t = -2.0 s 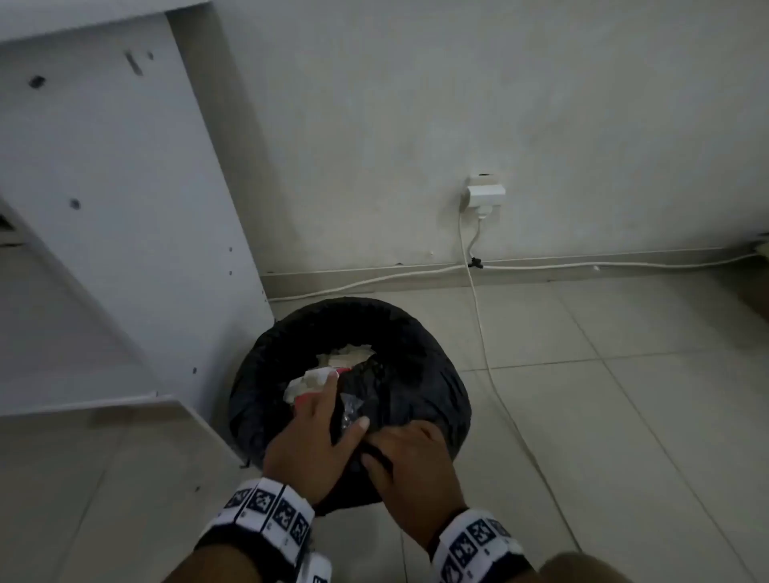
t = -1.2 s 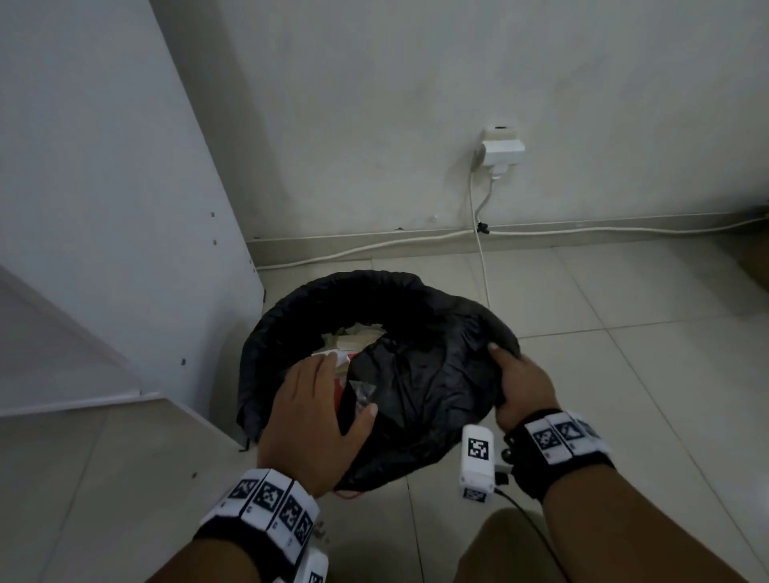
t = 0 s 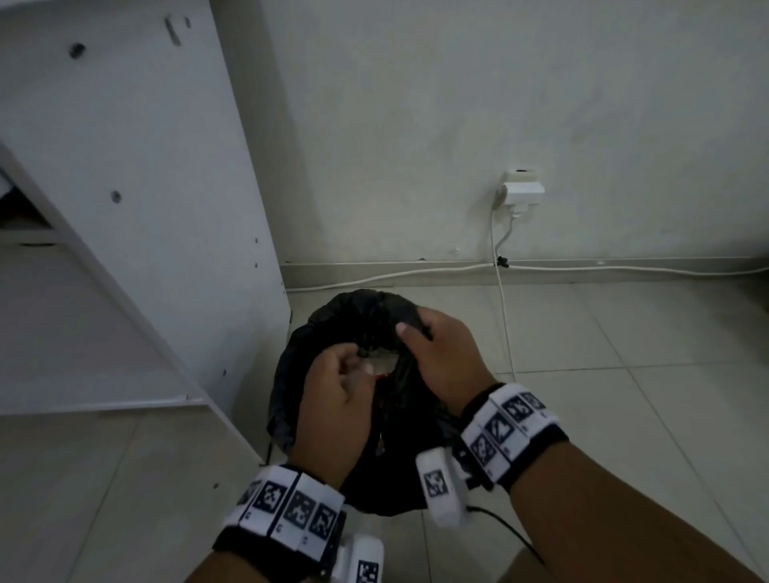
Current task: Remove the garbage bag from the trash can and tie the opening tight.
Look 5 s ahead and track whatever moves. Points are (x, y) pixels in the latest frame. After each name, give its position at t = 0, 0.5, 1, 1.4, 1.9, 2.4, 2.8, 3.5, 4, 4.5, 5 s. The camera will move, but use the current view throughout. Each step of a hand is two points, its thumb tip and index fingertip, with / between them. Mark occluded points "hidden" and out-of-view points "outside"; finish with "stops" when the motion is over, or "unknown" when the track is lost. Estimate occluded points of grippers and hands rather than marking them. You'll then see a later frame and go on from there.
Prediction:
black garbage bag with red drawstring: (370, 397) (401, 429) (398, 436) (395, 435) (394, 452) (387, 433) (383, 428) (379, 374) (385, 407) (399, 385) (401, 402)
left hand: (366, 365)/(360, 346) (351, 372)/(336, 380) (357, 355)/(354, 364) (351, 352)/(357, 351) (353, 359)/(363, 358) (323, 365)/(333, 367) (301, 377)/(300, 392) (282, 286)/(287, 262) (357, 332)/(342, 285) (284, 289)/(293, 301) (308, 275)/(320, 281)
right hand: (400, 325)/(395, 328) (481, 364)/(471, 370) (431, 350)/(428, 356) (432, 356)/(435, 299) (398, 383)/(392, 332) (410, 318)/(404, 276) (385, 288)/(378, 293) (303, 405)/(330, 364) (403, 338)/(385, 331) (467, 338)/(466, 347) (504, 238)/(471, 224)

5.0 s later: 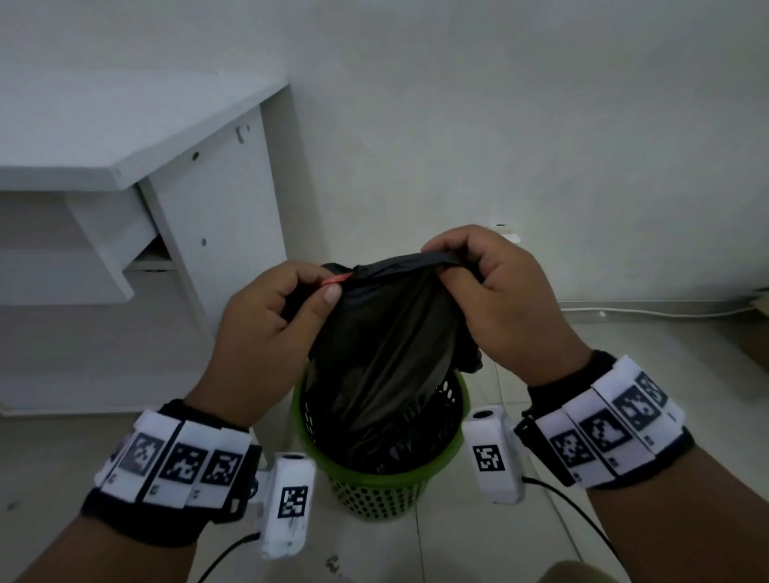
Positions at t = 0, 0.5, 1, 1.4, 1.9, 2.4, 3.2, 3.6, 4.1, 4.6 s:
black garbage bag with red drawstring: (384, 358) (351, 375) (363, 374) (377, 396) (385, 407) (381, 408) (380, 401) (371, 399) (373, 417) (383, 404)
left hand: (333, 282)/(340, 284) (318, 255)/(329, 260) (242, 269)/(257, 276) (308, 356)/(302, 362) (329, 418)/(304, 435) (310, 432)/(293, 437) (354, 428)/(334, 454) (335, 438)/(316, 458) (314, 438)/(292, 469) (321, 405)/(314, 411)
right hand: (445, 264)/(425, 256) (320, 300)/(315, 259) (311, 336)/(313, 341) (366, 407)/(373, 412) (392, 420)/(394, 426) (389, 422)/(393, 424) (350, 446)/(363, 445) (348, 447)/(359, 442) (425, 388)/(415, 404) (438, 343)/(433, 351)

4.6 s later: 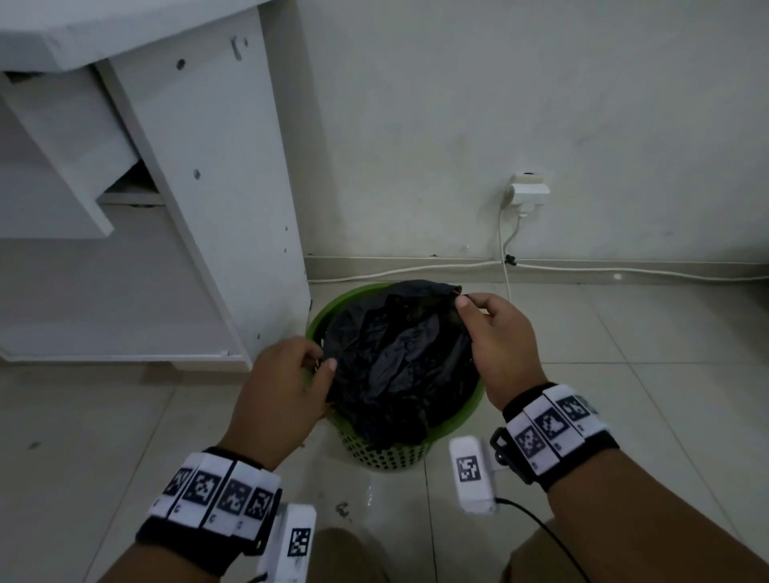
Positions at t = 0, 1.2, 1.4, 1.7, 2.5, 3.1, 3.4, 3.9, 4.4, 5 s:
black garbage bag with red drawstring: (399, 361) (427, 366) (435, 362) (435, 370) (412, 381) (409, 380) (413, 377) (413, 382) (414, 382) (397, 393)
left hand: (332, 360)/(325, 366) (427, 295)/(432, 298) (433, 303)/(440, 279) (478, 303)/(476, 289) (407, 308)/(421, 336) (418, 301)/(429, 306) (420, 313)/(429, 314) (419, 316)/(429, 323) (426, 327)/(433, 335) (460, 353)/(462, 343)
right hand: (462, 297)/(454, 305) (449, 305)/(448, 316) (466, 286)/(462, 292) (492, 266)/(482, 274) (478, 296)/(466, 301) (478, 303)/(472, 311) (470, 299)/(463, 308) (472, 301)/(467, 308) (469, 306)/(468, 314) (486, 288)/(478, 295)

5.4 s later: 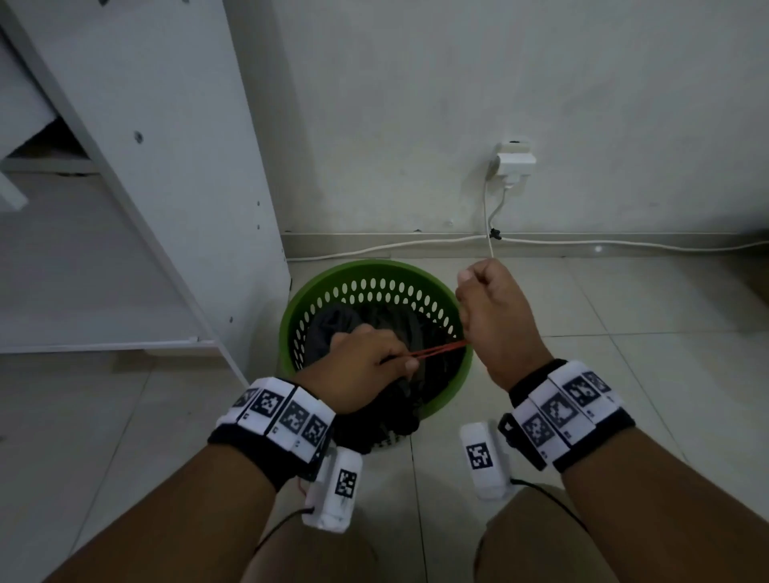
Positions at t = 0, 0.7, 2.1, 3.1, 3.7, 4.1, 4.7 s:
black garbage bag with red drawstring: (379, 373) (382, 354) (383, 352) (364, 353) (371, 382) (371, 380) (369, 370)
left hand: (414, 357)/(409, 377) (384, 371)/(369, 376) (388, 371)/(381, 361) (339, 332)/(335, 365) (364, 299)/(387, 364) (366, 356)/(373, 346) (373, 334)/(378, 357)
right hand: (463, 273)/(462, 288) (439, 355)/(432, 345) (412, 356)/(417, 370) (393, 341)/(394, 355) (376, 315)/(381, 332) (376, 320)/(382, 340) (390, 323)/(393, 312)

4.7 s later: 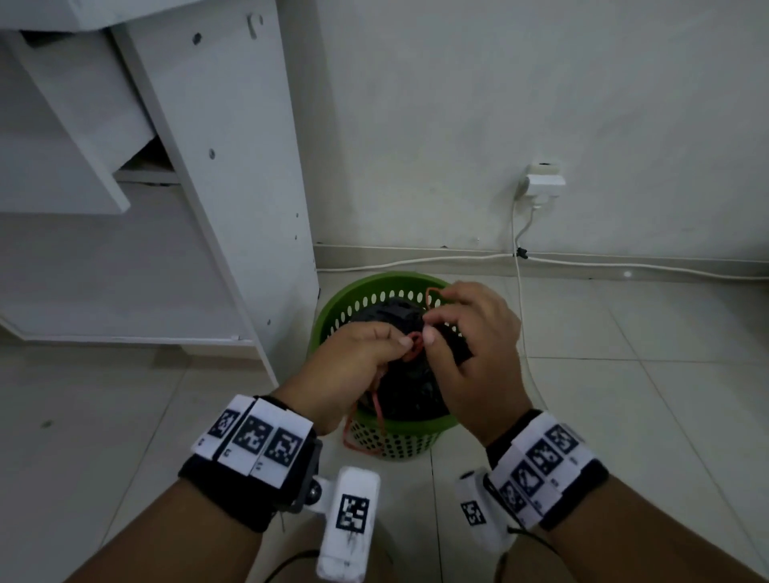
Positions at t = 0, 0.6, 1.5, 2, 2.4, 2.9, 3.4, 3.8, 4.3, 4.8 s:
left hand: (407, 339)/(412, 360) (402, 319)/(403, 347) (357, 349)/(333, 364) (349, 379)/(327, 389) (360, 384)/(358, 386) (356, 344)/(361, 337) (398, 369)/(419, 359) (383, 354)/(398, 361) (401, 366)/(390, 350) (378, 324)/(375, 326)
right hand: (425, 329)/(427, 319) (423, 341)/(423, 341) (461, 298)/(479, 325) (439, 340)/(459, 361) (473, 306)/(456, 324) (370, 406)/(376, 376) (415, 367)/(401, 355) (379, 370)/(390, 333) (394, 329)/(387, 350) (384, 371)/(392, 329)

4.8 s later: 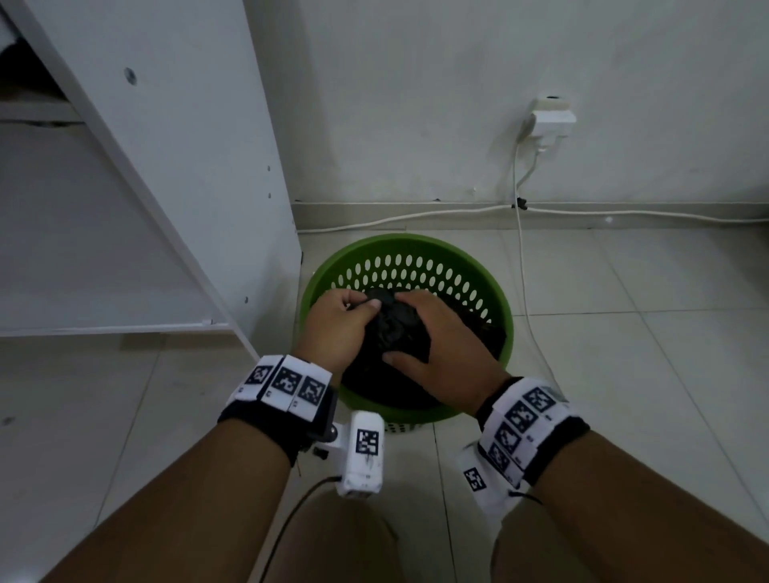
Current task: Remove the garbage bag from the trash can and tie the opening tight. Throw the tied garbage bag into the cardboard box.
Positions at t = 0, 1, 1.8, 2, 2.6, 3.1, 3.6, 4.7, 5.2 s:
black garbage bag with red drawstring: (402, 349) (397, 356) (394, 361) (386, 360) (391, 364) (391, 341) (435, 317) hidden hidden
green perforated plastic trash can: (405, 331) (405, 331) (405, 331) (408, 337) (430, 352) (421, 351) (423, 435) hidden hidden
left hand: (376, 297)/(372, 299) (362, 326)/(355, 343) (381, 305)/(385, 323) (347, 341)/(311, 321) (397, 446)/(310, 312) (385, 440)/(310, 311) (396, 421)/(330, 346) unknown
right hand: (387, 352)/(393, 303) (403, 334)/(396, 321) (373, 325)/(382, 327) (368, 327)/(378, 328) (391, 315)/(388, 318) (416, 266)/(407, 270) (496, 202)/(473, 199) unknown

